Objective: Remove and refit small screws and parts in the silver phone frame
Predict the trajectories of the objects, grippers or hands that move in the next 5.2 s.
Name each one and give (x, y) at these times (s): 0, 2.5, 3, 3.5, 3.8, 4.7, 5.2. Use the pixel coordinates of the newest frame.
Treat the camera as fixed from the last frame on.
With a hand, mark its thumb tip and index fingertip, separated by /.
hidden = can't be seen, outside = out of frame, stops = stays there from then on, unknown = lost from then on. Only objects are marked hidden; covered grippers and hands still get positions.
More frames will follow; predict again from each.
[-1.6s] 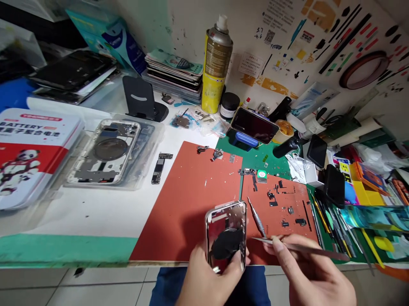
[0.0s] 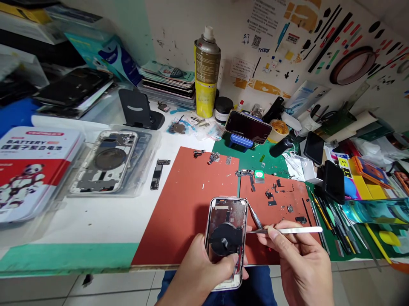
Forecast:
silver phone frame: (226, 242) (231, 239) (232, 239) (221, 229) (222, 229) (226, 227) (226, 228)
long metal tweezers: (285, 230) hidden hidden (298, 261) (287, 251) (282, 268) (279, 238)
left hand: (242, 256)/(243, 230) (231, 238)/(237, 227) (233, 240)/(240, 228) (237, 233)/(241, 229) (239, 236)/(239, 235) stops

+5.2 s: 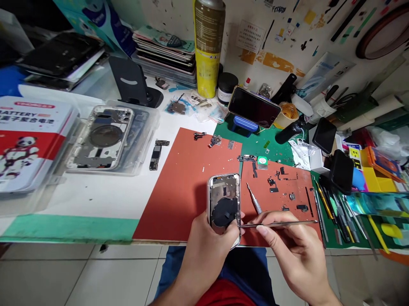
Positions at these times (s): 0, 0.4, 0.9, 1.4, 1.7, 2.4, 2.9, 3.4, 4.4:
silver phone frame: (224, 211) (222, 212) (222, 212) (221, 210) (222, 211) (221, 210) (219, 211) (219, 212) (238, 252)
long metal tweezers: (279, 224) (278, 224) (277, 223) (278, 227) (284, 235) (304, 245) (262, 243) (262, 247) (300, 263)
left hand: (238, 220)/(243, 216) (239, 220)/(242, 215) (236, 222)/(240, 217) (237, 222)/(241, 217) (237, 223)/(241, 218) (241, 220)/(240, 213) (235, 207)/(236, 212) (228, 204)/(231, 206) (171, 233)/(210, 204)
right hand: (264, 228)/(259, 229) (262, 231)/(257, 232) (260, 229)/(257, 230) (261, 234)/(257, 231) (264, 238)/(261, 232) (285, 246)/(286, 240) (239, 239)/(244, 240) (243, 242)/(247, 250) (278, 251)/(253, 247)

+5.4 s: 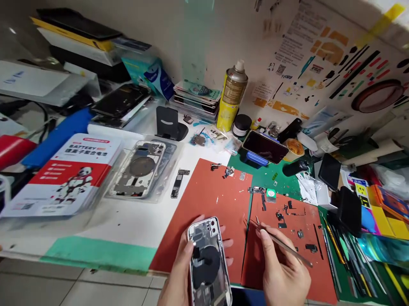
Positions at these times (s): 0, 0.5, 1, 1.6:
silver phone frame: (208, 264) (206, 261) (203, 256) (203, 268)
long metal tweezers: (281, 244) (272, 241) (275, 249) (264, 253)
right hand: (265, 233)/(264, 234) (259, 227)/(258, 229) (258, 244)/(262, 244) (256, 257)/(258, 250)

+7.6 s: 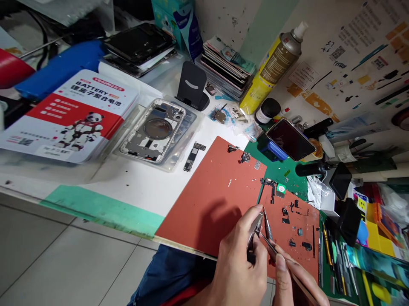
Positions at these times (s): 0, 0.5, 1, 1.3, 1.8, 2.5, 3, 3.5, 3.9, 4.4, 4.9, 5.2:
silver phone frame: (254, 236) (257, 241) (254, 239) (255, 239) (254, 239) (254, 241) (253, 241) (250, 235) (252, 257) (257, 251) (258, 251) (256, 270)
long metal tweezers: hidden hidden (311, 265) (303, 251) (301, 249) (302, 252) (302, 250) (322, 259) (304, 255) (309, 277) (313, 283) (323, 259)
left hand: (253, 237)/(261, 210) (254, 238)/(264, 213) (252, 237)/(262, 211) (251, 237)/(261, 211) (251, 238)/(262, 212) (251, 238)/(261, 213) (252, 238)/(261, 213) (254, 237)/(254, 209) (259, 238)/(253, 208) (262, 250)/(260, 215) (265, 253)/(263, 219) (268, 239)/(251, 207)

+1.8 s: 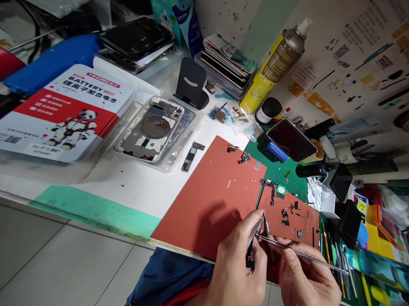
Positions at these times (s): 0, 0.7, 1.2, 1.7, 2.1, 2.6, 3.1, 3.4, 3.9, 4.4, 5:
silver phone frame: (254, 242) (253, 245) (253, 245) (249, 238) (251, 262) (256, 255) (258, 255) (255, 276) (249, 278) (236, 280) outside
long metal tweezers: (302, 254) (304, 258) (304, 256) (321, 265) (294, 256) (295, 274) (297, 279) (311, 257) (333, 256) (322, 242) (318, 262)
left hand: (251, 241)/(261, 214) (250, 241)/(261, 216) (251, 241)/(261, 216) (254, 240)/(254, 211) (259, 241)/(253, 210) (262, 254)/(259, 218) (265, 257)/(263, 222) (268, 243)/(250, 209) (270, 251)/(247, 215) (254, 253)/(234, 224) (276, 250)/(266, 233)
right hand: (284, 247)/(290, 249) (282, 247)/(285, 250) (282, 247)/(288, 248) (298, 254)/(303, 256) (284, 251)/(276, 250) (277, 259)/(274, 251) (279, 259)/(275, 252) (309, 276)/(303, 266) (342, 282)/(327, 279) (326, 254)/(317, 255) (300, 286)/(270, 278)

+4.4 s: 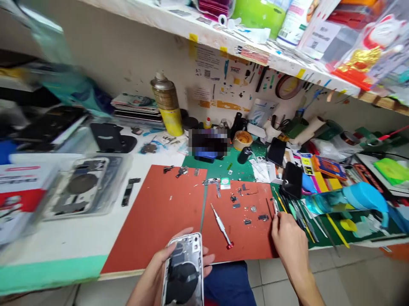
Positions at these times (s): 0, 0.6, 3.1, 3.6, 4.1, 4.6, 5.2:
silver phone frame: (183, 276) (188, 304) (175, 289) (176, 290) (156, 267) stops
long metal tweezers: (275, 208) (276, 226) stops
left hand: (187, 245)/(187, 232) (190, 232)/(209, 225) (167, 281)/(181, 262) (177, 272)/(184, 261) outside/(171, 251) (177, 255)/(182, 246) (185, 250)/(177, 237)
right hand: (278, 216)/(277, 221) (211, 249)/(204, 258) unknown

